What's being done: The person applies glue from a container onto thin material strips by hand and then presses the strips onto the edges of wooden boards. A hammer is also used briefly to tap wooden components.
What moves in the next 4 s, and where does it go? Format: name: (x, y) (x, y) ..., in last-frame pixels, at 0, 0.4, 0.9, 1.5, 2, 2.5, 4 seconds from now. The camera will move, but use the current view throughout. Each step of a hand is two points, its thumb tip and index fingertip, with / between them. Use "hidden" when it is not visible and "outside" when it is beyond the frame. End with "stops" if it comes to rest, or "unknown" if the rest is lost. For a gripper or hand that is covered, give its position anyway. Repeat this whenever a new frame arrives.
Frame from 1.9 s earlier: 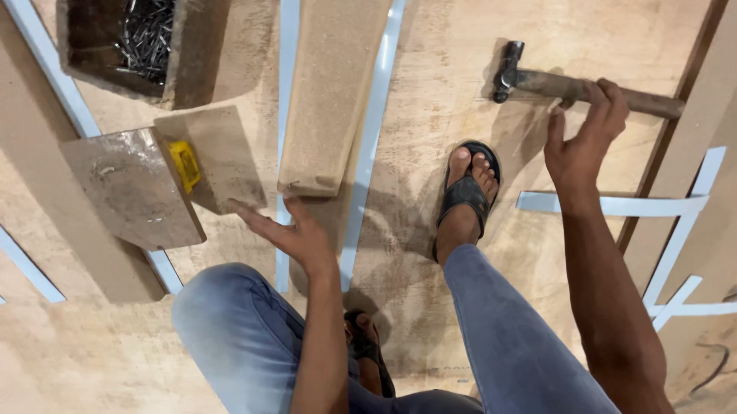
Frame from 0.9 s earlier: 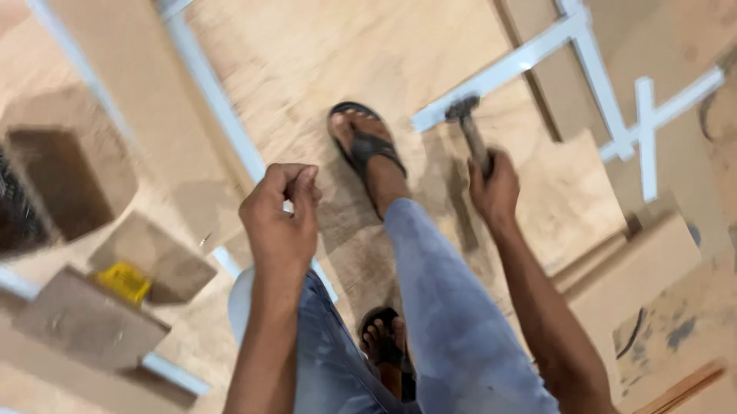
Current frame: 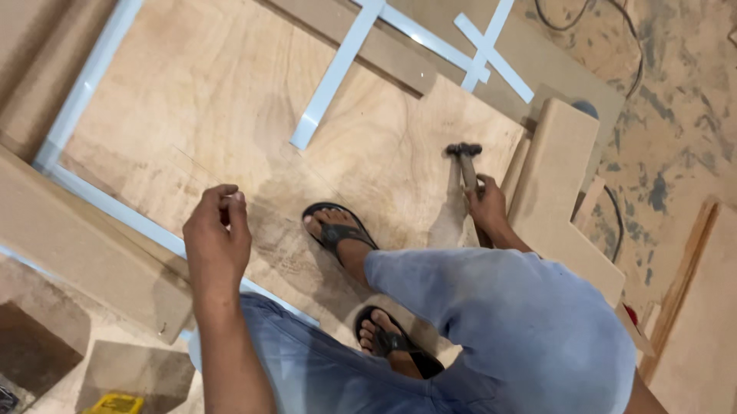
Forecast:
ball-peen hammer: (470, 178) (481, 292) stops
short pale blue metallic strip: (337, 71) (337, 71) (352, 99) (373, 81) (329, 87) (297, 222) outside
left hand: (239, 197)/(236, 194) (261, 187)/(254, 182) (309, 163)/(288, 141) (343, 132)/(320, 97) (274, 143)/(267, 131) (263, 263)/(264, 264) outside
right hand: (469, 191)/(481, 178) (471, 177)/(481, 158) (453, 86)/(461, 63) (475, 78)/(485, 49) (477, 95)/(494, 62) (326, 132)/(320, 101) (621, 397)/(641, 359)

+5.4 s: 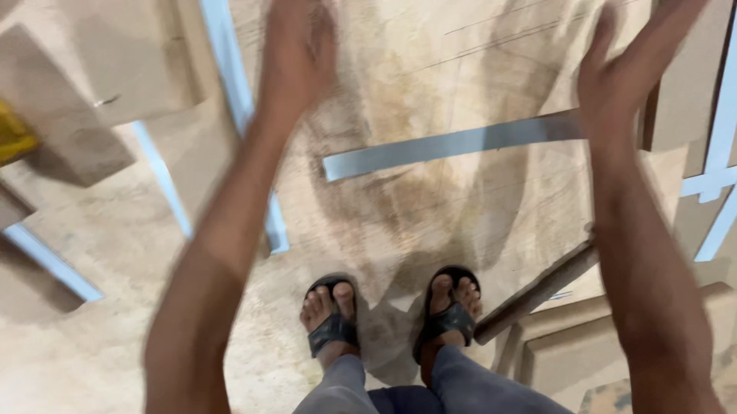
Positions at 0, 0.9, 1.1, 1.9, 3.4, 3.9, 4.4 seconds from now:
short pale blue metallic strip: (461, 143) (335, 53) (304, 31) outside outside outside outside
yellow glue container: (14, 132) (14, 132) (14, 132) outside outside stops
square brown board lid: (11, 207) (11, 207) outside outside outside hidden hidden
left hand: (326, 42)/(324, 16) (23, 146)/outside outside/(5, 131) outside (250, 59)/(283, 72) (340, 131)/(319, 140) (359, 126)/(338, 136)
right hand: (568, 41)/outside (394, 117)/(393, 84) (391, 112)/(389, 72) (392, 57)/(399, 15) outside outside unknown

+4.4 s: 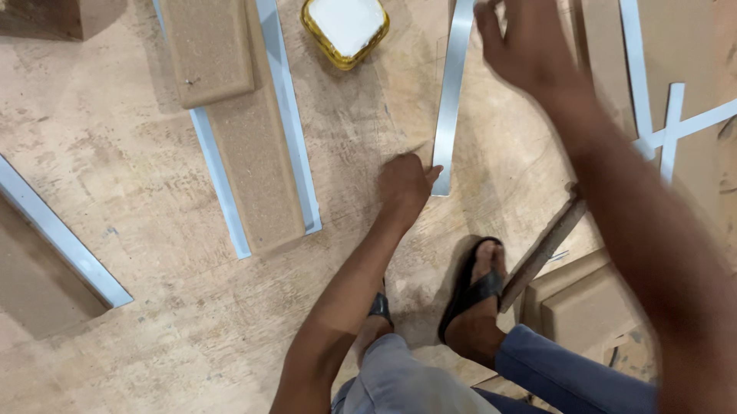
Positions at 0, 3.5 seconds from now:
short pale blue metallic strip: (453, 86) (447, 111)
left hand: (442, 173)/(417, 181) (438, 158)/(422, 183)

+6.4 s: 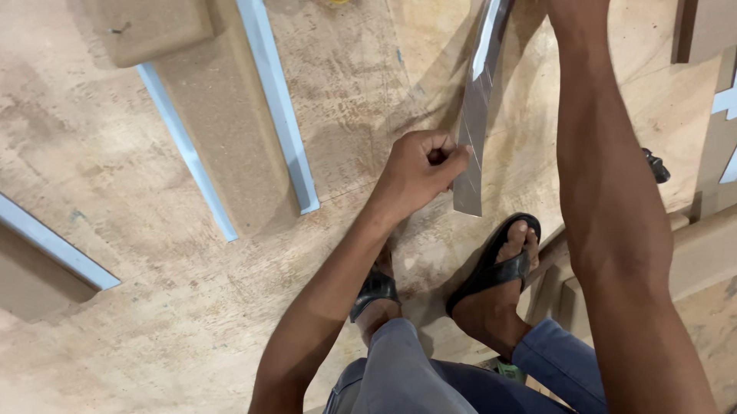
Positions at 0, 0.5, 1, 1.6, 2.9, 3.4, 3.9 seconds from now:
short pale blue metallic strip: (479, 86) (478, 85) (468, 92) (454, 95) (497, 23) (502, 25) (489, 21)
left hand: (467, 152)/(454, 175) (471, 147)/(459, 170) (457, 158)/(444, 179) (437, 165)/(428, 182) (456, 125)/(452, 136) (459, 131)/(461, 135) (444, 120)/(450, 124)

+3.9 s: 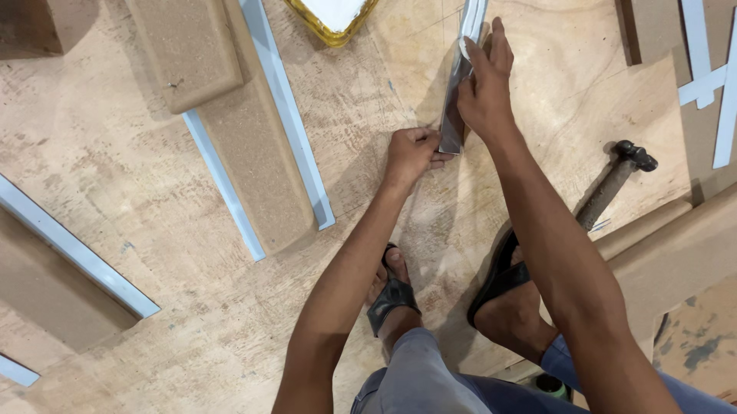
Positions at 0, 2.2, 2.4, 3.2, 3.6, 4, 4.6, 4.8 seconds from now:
short pale blue metallic strip: (466, 48) (480, 45) (481, 53) (483, 64) (479, 64) (477, 64) (479, 56) (484, 62)
left hand: (439, 133)/(446, 138) (440, 112)/(451, 127) (442, 117)/(443, 117) (448, 126)/(456, 129) (451, 132)/(455, 131) (449, 132)/(453, 129) (450, 132)/(455, 128) (454, 137)/(459, 137)

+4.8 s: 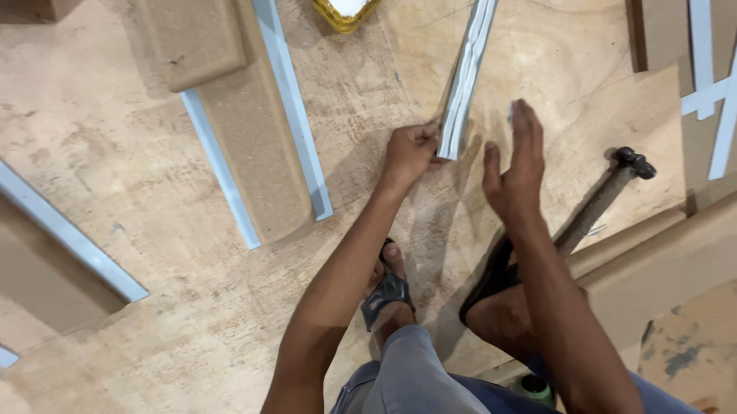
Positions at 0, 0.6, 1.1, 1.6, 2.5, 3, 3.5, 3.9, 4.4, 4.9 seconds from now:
short pale blue metallic strip: (470, 63) (421, 152) (333, 166) (95, 205) (124, 194) (124, 177) (125, 155) stops
long pale blue metallic strip: (701, 52) (701, 52) (701, 52) (701, 52) (701, 52) (701, 52) (701, 52) (701, 52) outside hidden
left hand: (439, 138)/(445, 138) (348, 235)/(349, 233) (237, 268)/(239, 245) (158, 307)/(123, 318) (149, 306)/(117, 310) (154, 299)/(122, 303) (129, 292)/(99, 304) (181, 233)/(138, 212) (277, 158)/(268, 120) (382, 168)/(389, 127)
right hand: (494, 140)/(516, 102) (415, 181)/(388, 148) (352, 183)/(300, 177) (129, 173)/(65, 192) (154, 156)/(122, 153) unknown

